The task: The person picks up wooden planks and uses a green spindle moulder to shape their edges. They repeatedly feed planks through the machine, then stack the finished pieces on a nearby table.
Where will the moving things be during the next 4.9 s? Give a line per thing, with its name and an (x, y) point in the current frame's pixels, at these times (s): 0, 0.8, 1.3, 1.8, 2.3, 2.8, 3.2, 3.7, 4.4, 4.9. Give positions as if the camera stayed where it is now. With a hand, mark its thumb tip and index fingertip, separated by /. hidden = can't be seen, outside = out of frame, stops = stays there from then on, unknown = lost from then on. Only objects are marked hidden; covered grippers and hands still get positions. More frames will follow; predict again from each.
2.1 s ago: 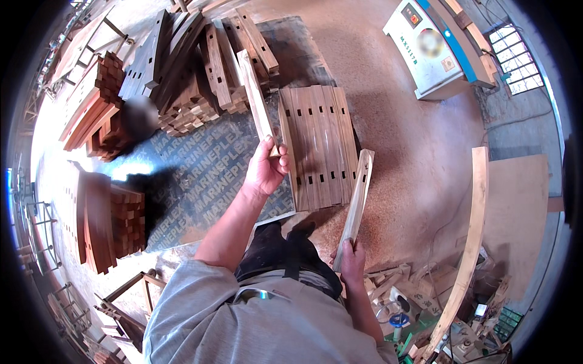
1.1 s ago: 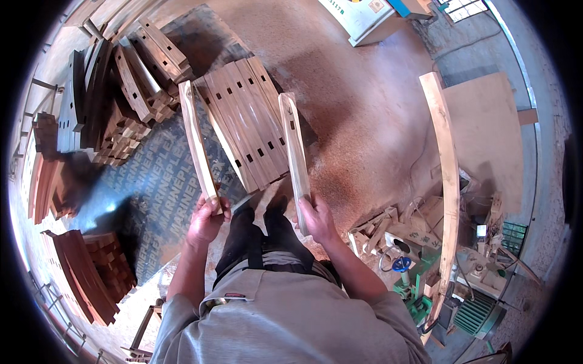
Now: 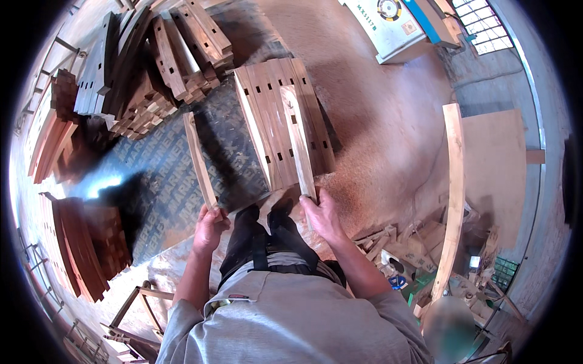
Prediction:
pale curved wooden plank with two mortises: (200, 162) (208, 157) (203, 157) (203, 152) (203, 151) (203, 151) (202, 150) (205, 148) stops
pale curved wooden plank with two mortises: (298, 144) (306, 160) (306, 152) (308, 152) (307, 146) (307, 146) (318, 145) (297, 133) (199, 43) (195, 40)
left hand: (217, 208)/(219, 204) (214, 210)/(202, 201) (208, 205)/(197, 196) (210, 166)/(195, 152) stops
right hand: (303, 198)/(305, 196) (307, 203)/(311, 196) (308, 206)/(317, 194) (310, 207)/(327, 190) (314, 193)/(313, 191) (323, 187)/(308, 191) (341, 182)/(318, 193) (313, 173)/(304, 174) (208, 72)/(227, 66) (211, 74)/(220, 64)

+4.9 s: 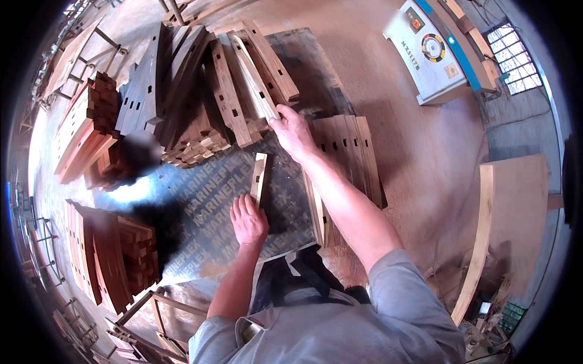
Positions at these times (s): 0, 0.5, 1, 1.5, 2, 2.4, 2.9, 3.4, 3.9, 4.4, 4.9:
brown curved wooden plank with two mortises: (370, 162) (365, 165) (364, 165) (367, 167) (372, 166) (372, 163) (376, 162) (379, 181) (332, 139) (291, 117) (267, 76)
right hand: (272, 120)/(280, 109) (375, 211)/(384, 204) (370, 218)/(373, 215) (380, 220)/(380, 213) (378, 212)/(378, 212) (372, 212)/(376, 208) (387, 211)/(386, 214) (403, 223)/(379, 230) (348, 193)/(346, 193) (304, 159)/(322, 158) (295, 108)/(299, 116)

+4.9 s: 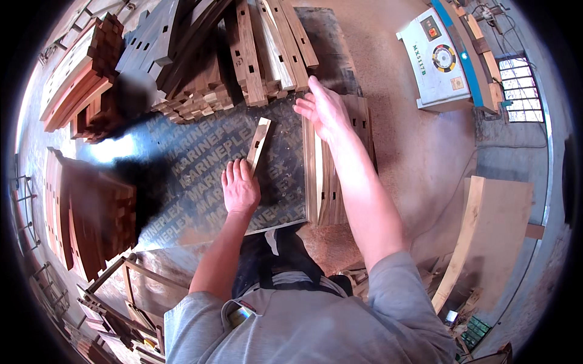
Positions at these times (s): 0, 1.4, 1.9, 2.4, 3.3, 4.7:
pale curved wooden plank with two mortises: (252, 158) (247, 162) (271, 186) (291, 238) (396, 321) (410, 345)
left hand: (253, 178)/(243, 160) (249, 178)/(241, 166) (271, 191)/(273, 189) (292, 246)/(293, 241) (421, 288)/(409, 286) (427, 323)/(432, 318)
right hand: (314, 77)/(313, 88) (354, 226)/(356, 219) (317, 258)/(321, 246) (324, 280)/(323, 269) (393, 342)/(383, 340) (390, 362)/(397, 363)

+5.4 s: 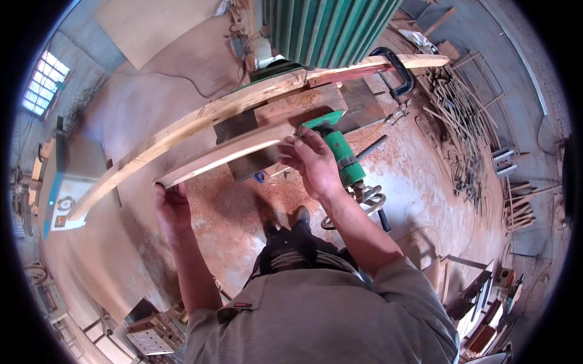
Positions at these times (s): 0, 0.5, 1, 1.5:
pale curved wooden plank with two mortises: (228, 153) (225, 116) (251, 105) (256, 103)
left hand: (157, 186)/(161, 173) (168, 143)/(172, 138) (200, 127)/(200, 128) (207, 124)/(209, 128)
right hand: (301, 142)/(299, 133) (329, 184)/(322, 178) (353, 193)/(347, 186) (397, 137)/(383, 139)

